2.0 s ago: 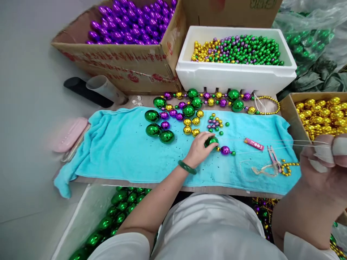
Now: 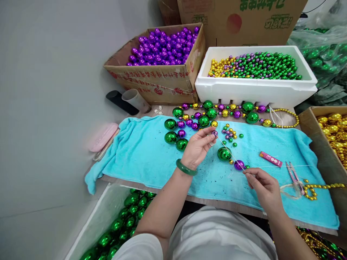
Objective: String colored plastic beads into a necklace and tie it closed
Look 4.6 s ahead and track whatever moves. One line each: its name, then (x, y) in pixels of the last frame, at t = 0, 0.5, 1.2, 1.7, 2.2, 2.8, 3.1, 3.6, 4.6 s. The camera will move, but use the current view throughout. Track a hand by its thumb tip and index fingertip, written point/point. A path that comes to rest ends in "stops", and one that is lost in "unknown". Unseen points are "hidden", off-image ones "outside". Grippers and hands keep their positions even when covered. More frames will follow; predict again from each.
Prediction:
small light purple bead: (215, 134) (217, 136) (243, 166) (240, 166) (240, 166) stops
medium gold bead: hidden hidden (210, 138) (204, 137) (203, 139) (208, 145) (209, 145) (212, 143) (217, 143)
left hand: (215, 136)/(214, 130) (216, 140)/(213, 122) (212, 142)/(209, 134) (203, 141)/(204, 131) (202, 143)/(203, 129) (208, 149)/(208, 138) (208, 148)/(209, 138) (212, 148)/(212, 136) (215, 145)/(219, 136)
right hand: (246, 174)/(244, 174) (246, 172)/(243, 173) (247, 171)/(245, 172) (244, 171)/(242, 172) (244, 173)/(242, 173) (241, 171)/(238, 172) stops

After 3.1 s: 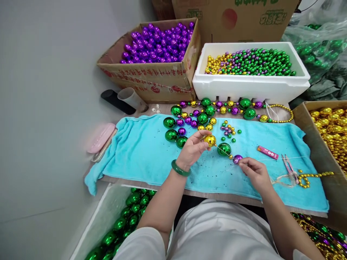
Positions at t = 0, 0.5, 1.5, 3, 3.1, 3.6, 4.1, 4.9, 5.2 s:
long needle with white thread: (227, 154) (227, 152) (230, 153) (229, 152) (229, 152) (229, 152) (239, 137) (228, 145) (226, 146)
small light purple bead: (236, 160) (236, 159) (237, 159) (236, 159) (237, 159) (236, 159) (248, 153) (240, 157) (238, 157)
medium gold bead: (210, 141) (212, 139) (217, 138) (216, 139) (217, 139) (215, 139) (243, 145) (232, 149) (230, 150)
small green bead: hidden hidden hidden hidden hidden hidden (223, 138) (211, 129) (209, 129)
left hand: (208, 144)/(209, 134) (213, 144)/(212, 132) (215, 141)/(219, 132) (214, 143)/(217, 132) (217, 144)/(217, 132) (216, 143)/(216, 132) (221, 137)/(225, 137) (209, 130)/(211, 125) (207, 131)/(209, 126)
right hand: (239, 164)/(238, 167) (240, 162)/(239, 165) (240, 163)/(239, 164) (239, 161)/(238, 163) (240, 161)/(238, 163) (239, 161)/(238, 163) (249, 156)/(248, 158) (243, 160)/(242, 162) (242, 161)/(241, 163)

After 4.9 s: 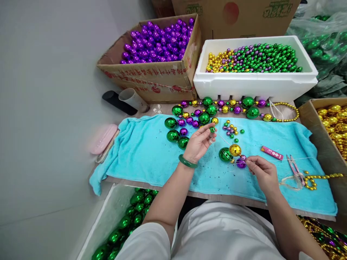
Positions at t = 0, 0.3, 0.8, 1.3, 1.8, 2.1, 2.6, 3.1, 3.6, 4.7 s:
long needle with white thread: (230, 146) (229, 147) (226, 146) (226, 142) (221, 146) (220, 148) (218, 150) (213, 155) (203, 138) (324, 157)
small light purple bead: (243, 158) (241, 159) (239, 158) (239, 155) (236, 158) (235, 160) (233, 161) (227, 166) (218, 173) (216, 157)
medium gold bead: (235, 150) (233, 151) (231, 151) (232, 149) (227, 152) (226, 154) (224, 155) (220, 161) (211, 166) (209, 154)
small green bead: (213, 129) (211, 130) (225, 144) (225, 142) (221, 144) (219, 146) (217, 148) (214, 154) hidden hidden
medium purple bead: (183, 131) (183, 131) (183, 131) (186, 127) (198, 133) (196, 135) (206, 143) (207, 148) (206, 158) hidden
left hand: (211, 131)/(213, 126) (209, 132)/(211, 126) (215, 141)/(214, 125) (190, 132)/(188, 125) (195, 132)/(199, 126) (193, 135)/(198, 127) (206, 150)/(202, 135) (202, 142)/(205, 143) (200, 132)/(204, 134) (203, 143)/(205, 145)
right hand: (247, 162)/(246, 163) (245, 163)/(244, 164) (241, 161)/(241, 164) (240, 159)/(240, 161) (238, 163)/(238, 165) (237, 165)/(237, 167) (235, 165)/(235, 166) (226, 169)/(225, 161) (207, 148)/(204, 145) (339, 156)/(327, 161)

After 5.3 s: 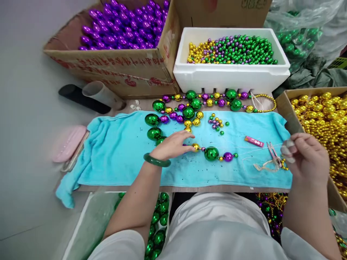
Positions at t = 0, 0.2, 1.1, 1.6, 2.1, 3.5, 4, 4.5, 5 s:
long needle with white thread: (290, 123) (268, 113) (220, 137) (215, 139) (201, 144) (195, 155) (199, 153) stops
small gold bead: hidden hidden (199, 113) (196, 123) (214, 158) (204, 161) (206, 160) stops
large green bead: (161, 142) (161, 142) (161, 142) (164, 144) (166, 146) (166, 148) (165, 153) (164, 149) (167, 148)
left hand: (194, 146)/(195, 138) (204, 119)/(207, 118) (196, 112)/(200, 109) (197, 125)/(197, 112) (171, 151)/(165, 138) (156, 153)/(161, 138) (155, 163)/(161, 139) (151, 158)/(161, 136) (158, 158)/(162, 136)
right hand: (297, 139)/(294, 138) (267, 142)/(264, 141) (233, 154)/(230, 154) (228, 156)/(226, 157) (217, 163)/(217, 164) (207, 165)/(206, 164) (208, 163)/(207, 163) stops

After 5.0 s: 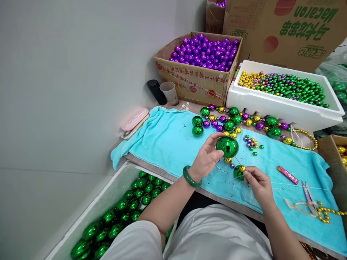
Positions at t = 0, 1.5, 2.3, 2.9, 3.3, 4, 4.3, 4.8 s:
long needle with white thread: (236, 160) (235, 163) (244, 164) (254, 151) (246, 150) (242, 153) (233, 150) (241, 133)
small gold bead: (243, 169) (246, 178) (250, 180) (257, 171) (254, 172) (251, 171) (230, 170) hidden
large green bead: (227, 147) (241, 167) (250, 168) (257, 156) (252, 158) (247, 158) (235, 157) (236, 169)
small light purple bead: hidden hidden hidden (240, 131) (234, 131) (231, 135) (231, 145) (231, 174)
left hand: (223, 152)/(224, 136) (244, 134)/(247, 135) (253, 142)/(251, 142) (243, 130)/(246, 126) (237, 132)/(240, 126) (235, 137)/(236, 125) (237, 139)/(236, 139) (246, 134)/(244, 134)
right hand: (244, 172)/(242, 173) (251, 178)/(248, 183) (264, 180)/(260, 183) (266, 175)/(263, 176) (262, 176)/(259, 177) (258, 175)/(256, 176) (238, 172)/(235, 168) (237, 156)/(234, 157)

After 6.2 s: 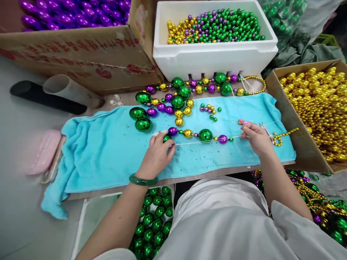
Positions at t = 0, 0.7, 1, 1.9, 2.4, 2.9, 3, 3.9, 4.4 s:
strand of colored beads: (200, 135) (200, 135) (200, 134) (212, 131) stops
long needle with white thread: (235, 101) (245, 104) (245, 94) (255, 101) (269, 103) (239, 103) (237, 103) (236, 100) (236, 103)
large green bead: (168, 140) (170, 141) (174, 139) (186, 134) (187, 131) stops
left hand: (174, 148)/(176, 146) (176, 147)/(176, 146) (176, 141)/(179, 140) (183, 130)/(186, 133) (204, 143)/(209, 137) (213, 140)/(214, 137) (211, 138)/(212, 137) (211, 137)/(212, 135) (207, 134)/(209, 135)
right hand: (243, 128)/(243, 130) (247, 119)/(246, 122) (245, 107)/(245, 110) (256, 111)/(257, 114) (266, 111)/(264, 114) (235, 118)/(232, 120) (232, 119)/(230, 121) (224, 127)/(223, 128) (229, 122)/(229, 123)

